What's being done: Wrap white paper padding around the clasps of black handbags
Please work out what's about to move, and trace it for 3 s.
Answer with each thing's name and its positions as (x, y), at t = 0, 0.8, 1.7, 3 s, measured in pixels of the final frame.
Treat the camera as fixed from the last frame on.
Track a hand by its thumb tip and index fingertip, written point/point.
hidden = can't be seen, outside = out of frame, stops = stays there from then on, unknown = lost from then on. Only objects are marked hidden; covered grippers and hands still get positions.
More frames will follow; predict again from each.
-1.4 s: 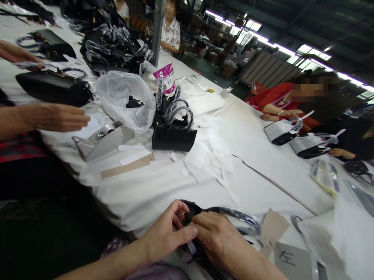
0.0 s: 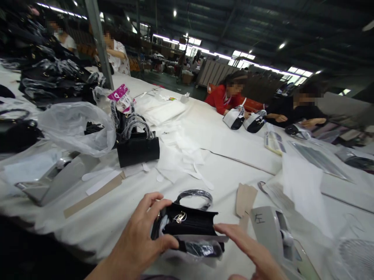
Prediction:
black handbag with wrapped handles: (188, 226) (199, 233) (196, 233) (196, 235)
left hand: (179, 236)/(173, 205) (189, 246)/(187, 255) (189, 252)/(196, 242) (199, 200)/(193, 202)
right hand: (223, 279)/(220, 229) (210, 253)/(209, 240) (221, 247)/(212, 235) (212, 190)/(208, 213)

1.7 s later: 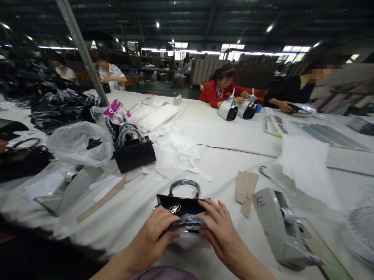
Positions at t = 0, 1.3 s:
left hand: (176, 230)/(183, 222) (184, 187)/(182, 190)
right hand: (207, 225)/(200, 216) (192, 175)/(195, 197)

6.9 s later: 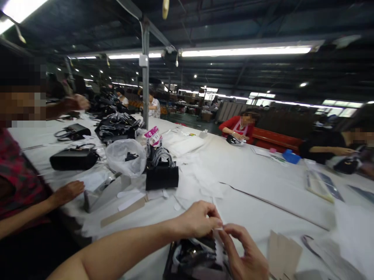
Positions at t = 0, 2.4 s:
black handbag with wrapped handles: (194, 261) (187, 279)
narrow white paper strip: (219, 237) (207, 249)
left hand: (222, 225)/(221, 226) (215, 239)/(210, 243)
right hand: (223, 232)/(224, 234) outside/(258, 263)

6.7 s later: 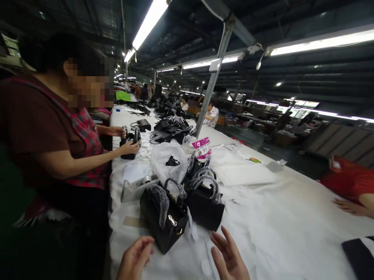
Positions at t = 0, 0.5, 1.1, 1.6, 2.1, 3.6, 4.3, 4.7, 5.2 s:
black handbag with gold clasp: (164, 218) (164, 218) (169, 242) outside outside outside outside outside outside
left hand: (147, 238)/(150, 238) (132, 236)/(137, 234) (144, 275)/(147, 247) outside outside outside outside outside outside
right hand: (211, 237)/(216, 220) (160, 176)/(175, 162) (171, 205)/(180, 193) outside outside outside unknown

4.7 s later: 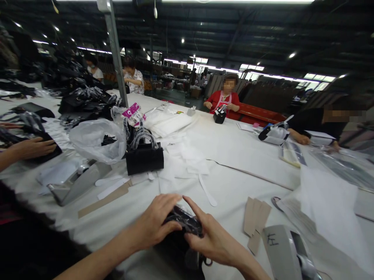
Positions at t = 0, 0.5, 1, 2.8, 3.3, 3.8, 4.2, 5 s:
black handbag with gold clasp: (180, 249) (183, 240) (187, 258) (180, 245) (179, 251) (175, 252) (180, 258) (176, 259)
white paper padding sheet: hidden hidden hidden hidden hidden (162, 181) (193, 204) (185, 211)
left hand: (177, 223)/(179, 202) (176, 225)/(173, 194) outside/(162, 220) (158, 223)/(160, 224) (170, 197)/(171, 184) (162, 176)/(162, 180) (181, 203)/(180, 214) (184, 206)/(183, 216)
right hand: (193, 236)/(184, 195) (185, 217)/(178, 207) (212, 204)/(211, 193) unknown

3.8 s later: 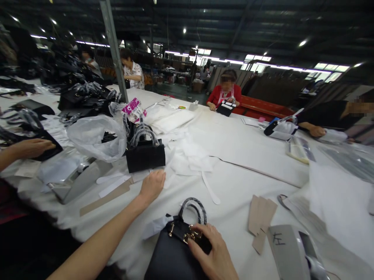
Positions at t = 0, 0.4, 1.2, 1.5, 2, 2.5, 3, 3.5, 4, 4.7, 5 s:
black handbag with gold clasp: (178, 253) (184, 259) (179, 260) (179, 258) (183, 261) (193, 240) (177, 228) (180, 240) (183, 254) (178, 253) (178, 256)
white paper padding sheet: (164, 179) (196, 204) (188, 210) (189, 212) (199, 215) (183, 214) (195, 209) (206, 218) (184, 217) (189, 225) (193, 229)
left hand: (164, 174)/(164, 177) (184, 203)/(183, 214) (188, 206)/(186, 216) (186, 204)/(192, 212) (196, 234)/(196, 235) (192, 235)/(200, 238) (206, 238)/(204, 238) unknown
right hand: (193, 238)/(192, 228) (211, 222)/(218, 212) (201, 232)/(193, 208) (201, 226)/(193, 208) (210, 220)/(204, 208) (200, 222)/(190, 212) (212, 215)/(200, 201) (209, 213)/(205, 207) (203, 225)/(192, 209) (202, 239)/(194, 232) (200, 241)/(192, 233)

